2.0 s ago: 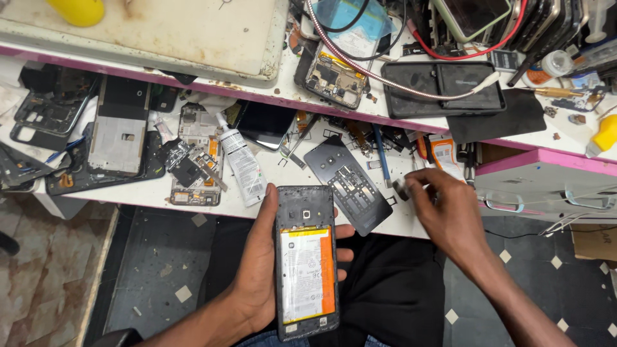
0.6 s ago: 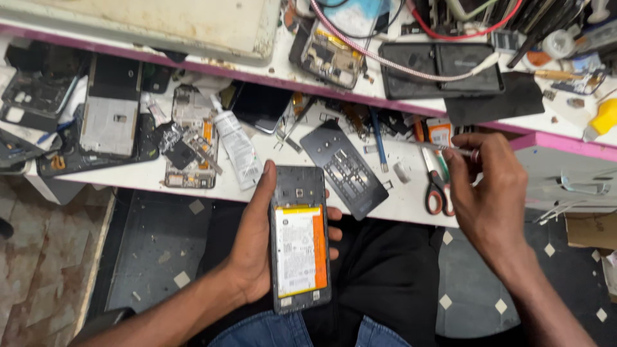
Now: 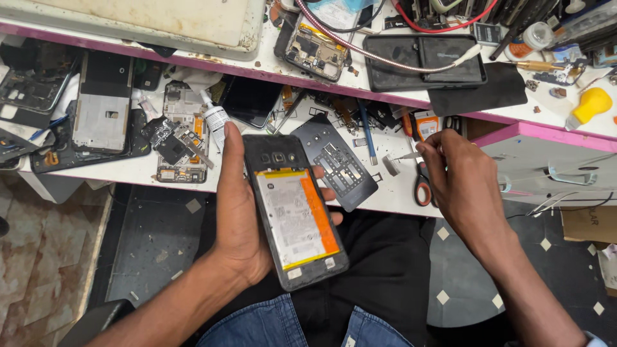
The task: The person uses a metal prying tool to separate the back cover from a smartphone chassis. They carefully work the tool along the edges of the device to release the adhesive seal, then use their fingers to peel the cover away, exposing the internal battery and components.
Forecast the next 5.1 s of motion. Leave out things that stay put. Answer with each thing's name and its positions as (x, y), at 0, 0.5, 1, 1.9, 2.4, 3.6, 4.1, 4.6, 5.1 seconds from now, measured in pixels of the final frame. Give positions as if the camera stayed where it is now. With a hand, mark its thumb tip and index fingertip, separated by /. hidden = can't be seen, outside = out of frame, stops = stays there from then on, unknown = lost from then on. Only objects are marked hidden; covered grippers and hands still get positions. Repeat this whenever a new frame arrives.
opened smartphone with exposed battery: (294, 211) (295, 215) (306, 221) (308, 224) (322, 227) (319, 229) (319, 226) (314, 217) (313, 190)
silver precision screwdriver with red cap: (420, 154) (421, 157) (393, 171) (409, 163) (429, 172) (419, 180) (416, 178) (420, 166) (423, 156)
left hand: (220, 131)/(306, 155) (238, 140)/(303, 151) (263, 150)/(322, 175) (281, 154)/(330, 188) (313, 169)/(359, 189) (279, 156)/(360, 186) (278, 154)/(357, 185) (274, 148)/(347, 181) (276, 120)/(335, 140)
right hand: (423, 147)/(433, 147) (412, 154)/(429, 151) (388, 171)/(401, 168) (406, 158)/(421, 152) (439, 163)/(446, 154) (424, 171)/(430, 161) (420, 169)/(426, 159) (425, 158)/(433, 152) (431, 147)/(438, 144)

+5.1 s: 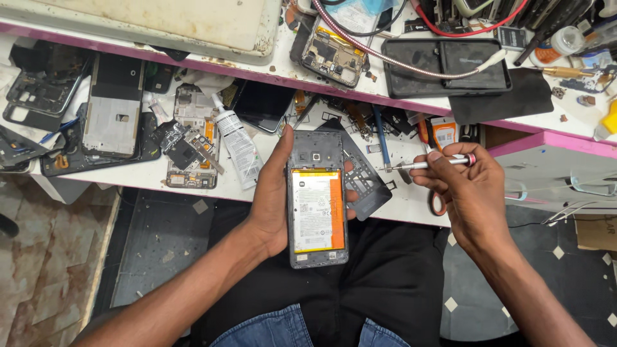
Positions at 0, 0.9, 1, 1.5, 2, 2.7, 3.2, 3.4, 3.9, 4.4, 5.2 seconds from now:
opened smartphone with exposed battery: (317, 199) (286, 194) (285, 194) (281, 200) (283, 203) (280, 205) (298, 220) (288, 213) (283, 212) (277, 209) (270, 200)
silver precision screwdriver with red cap: (430, 164) (444, 153) (439, 152) (413, 147) (414, 163) stops
metal tweezers: (305, 113) (305, 113) (305, 113) (305, 113) (305, 121) (336, 183) (366, 243) (380, 272) (392, 278) (394, 270) (367, 313)
left hand: (280, 127)/(340, 148) (247, 122)/(302, 151) (245, 122)/(300, 151) (236, 128)/(292, 153) (228, 139)/(285, 156) (229, 142)/(284, 156) (236, 141)/(328, 154) (219, 132)/(323, 139) (216, 129)/(316, 144) (204, 131)/(303, 144) (185, 128)/(298, 128)
right hand: (438, 155)/(446, 152) (443, 150)/(452, 154) (437, 157)/(448, 159) (417, 165)/(425, 159) (320, 136)/(302, 121) (334, 142)/(315, 126) (418, 206)/(412, 194) (372, 279)/(354, 257) (383, 296)/(368, 278) (387, 285)/(367, 268) (365, 308)/(353, 293)

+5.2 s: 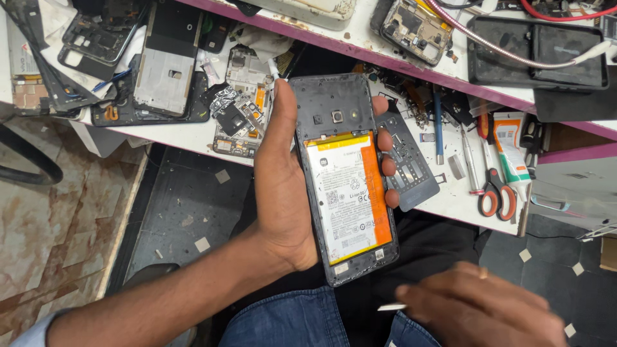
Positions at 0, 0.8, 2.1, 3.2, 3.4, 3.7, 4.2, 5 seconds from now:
opened smartphone with exposed battery: (345, 179) (339, 181) (346, 194) (366, 215) (368, 217) (373, 226) (384, 253) (376, 258)
metal tweezers: (410, 307) (460, 267) (462, 252) (463, 242) (463, 242) (474, 235) (514, 219) (542, 218)
left hand: (269, 89)/(385, 106) (253, 96)/(376, 103) (274, 100)/(384, 124) (321, 116)/(413, 155) (330, 111)/(421, 158) (343, 129)/(411, 167) (377, 142)/(448, 205) (383, 156)/(448, 221)
right hand: (414, 301)/(404, 285) (430, 270)/(421, 254) (437, 263)/(422, 239) (440, 252)/(426, 232) (439, 248)/(425, 231) (452, 246)/(437, 219) (487, 227)/(477, 201) (501, 225)/(488, 199)

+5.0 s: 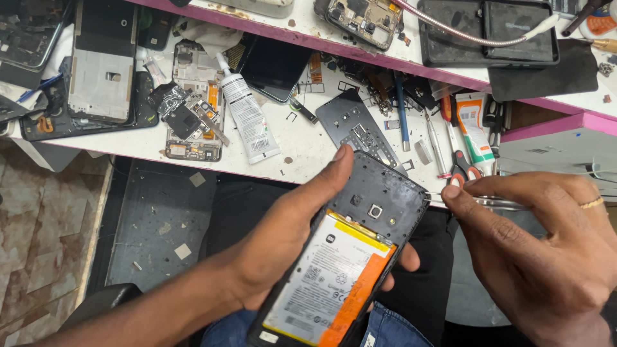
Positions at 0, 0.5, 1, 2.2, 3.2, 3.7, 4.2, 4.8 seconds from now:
opened smartphone with exposed battery: (339, 258) (316, 263) (301, 268) (287, 284) (288, 280) (289, 282) (297, 289) (293, 288)
metal tweezers: (496, 203) (480, 220) (472, 228) (454, 239) (453, 231) (444, 227) (444, 224) (453, 230)
left hand: (338, 150)/(412, 212) (342, 152)/(404, 232) (329, 137)/(396, 241) (353, 160)/(369, 278) (352, 157)/(367, 266) (349, 155)/(370, 264) (362, 175)/(379, 261) (374, 201)/(356, 287)
right hand: (466, 210)/(450, 186) (430, 229)/(436, 211) (423, 241)/(434, 223) (405, 257)/(425, 248) (408, 241)/(408, 223) (401, 244)/(399, 223) (399, 252)/(391, 225) (406, 262)/(399, 231)

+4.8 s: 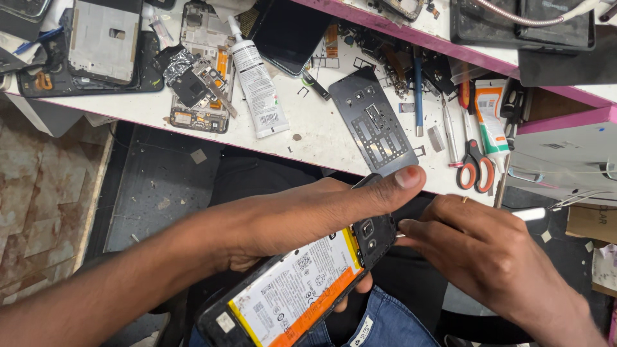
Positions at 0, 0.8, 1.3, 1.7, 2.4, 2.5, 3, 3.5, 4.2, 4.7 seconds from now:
opened smartphone with exposed battery: (301, 273) (299, 263) (299, 262) (301, 262) (300, 261) (301, 261) (302, 262) (298, 267) (297, 272) (322, 270)
metal tweezers: (468, 225) (453, 247) (454, 221) (466, 217) (466, 214) (467, 215) (419, 221) (400, 217) (397, 230) hidden
left hand: (397, 186)/(364, 276) (387, 158)/(368, 264) (384, 154)/(370, 264) (378, 151)/(373, 256) (380, 148)/(378, 253) (378, 144)/(378, 250) (380, 138)/(383, 250) (385, 149)/(375, 249) (394, 172)/(379, 259) (382, 150)/(394, 257)
right hand: (414, 254)/(410, 222) (416, 255)/(422, 237) (435, 234)/(435, 216) (415, 233)/(431, 213) (417, 235)/(414, 197) (414, 234)/(409, 193) (400, 244)/(408, 191) (383, 235)/(413, 211) (387, 243)/(411, 230) (417, 237)/(418, 222)

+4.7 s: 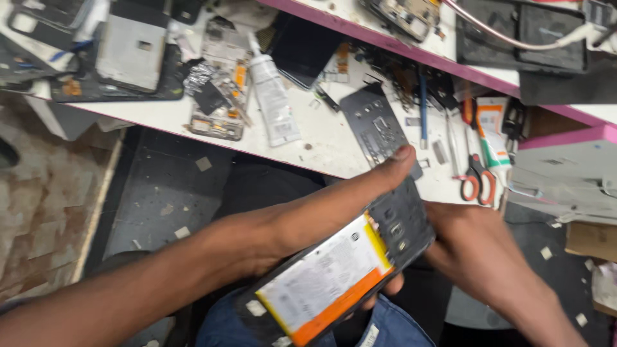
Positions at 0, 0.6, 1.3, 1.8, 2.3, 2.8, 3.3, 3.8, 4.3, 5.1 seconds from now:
opened smartphone with exposed battery: (335, 268) (376, 250) (385, 248) (388, 245) (390, 254) (397, 260) (401, 267) (395, 276) (387, 276) (373, 269)
metal tweezers: hidden hidden hidden (465, 199) (447, 226) (447, 225) (451, 228) (461, 237) (461, 239) (489, 232)
left hand: (395, 155)/(404, 258) (431, 179)/(410, 227) (436, 186)/(421, 208) (364, 154)/(440, 190) (354, 153)/(442, 187) (381, 177)/(445, 177) (387, 194)/(443, 203) (394, 181)/(461, 214) (393, 179)/(453, 227) (387, 162)/(451, 221)
right hand: (423, 242)/(424, 227) (380, 295)/(385, 284) (373, 278)/(401, 303) (473, 226)/(462, 197) (446, 241)/(439, 198) (448, 243)/(445, 204) (446, 240)/(457, 212) (459, 245)/(465, 221) (456, 252)/(463, 231) (471, 236)/(493, 210)

